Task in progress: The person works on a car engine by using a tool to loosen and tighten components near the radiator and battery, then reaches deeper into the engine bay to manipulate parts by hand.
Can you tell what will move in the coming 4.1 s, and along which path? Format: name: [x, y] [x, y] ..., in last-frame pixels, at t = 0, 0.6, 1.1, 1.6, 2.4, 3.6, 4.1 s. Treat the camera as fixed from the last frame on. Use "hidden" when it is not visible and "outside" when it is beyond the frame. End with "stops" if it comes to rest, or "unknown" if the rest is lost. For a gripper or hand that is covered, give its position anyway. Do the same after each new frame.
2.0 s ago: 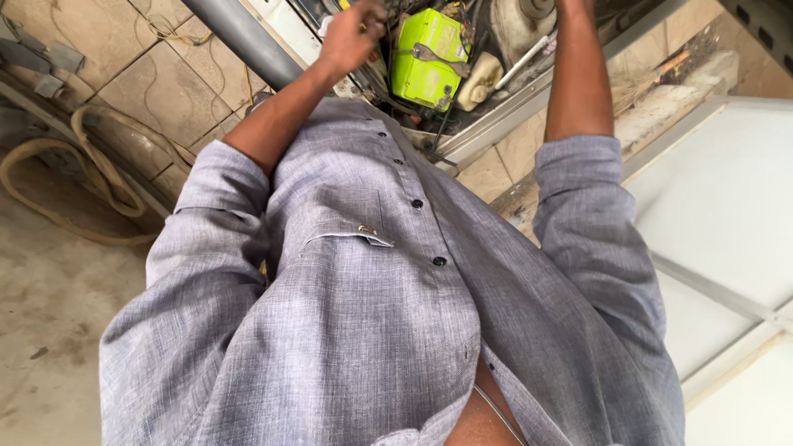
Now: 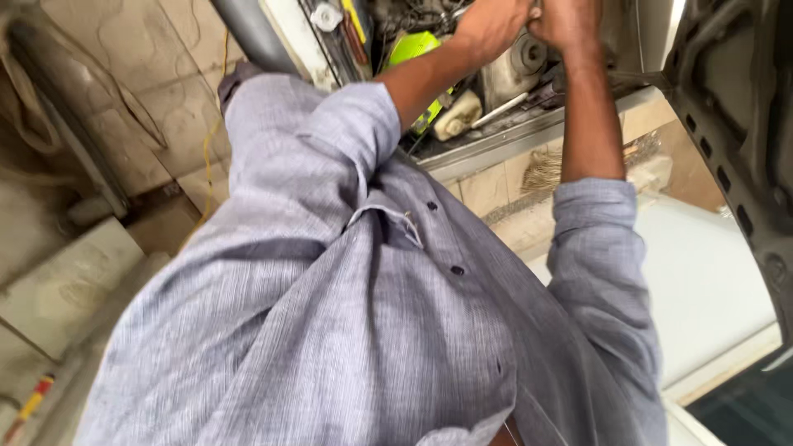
long dark metal wrench: hidden hidden hidden hidden hidden [202, 125] [155, 124]

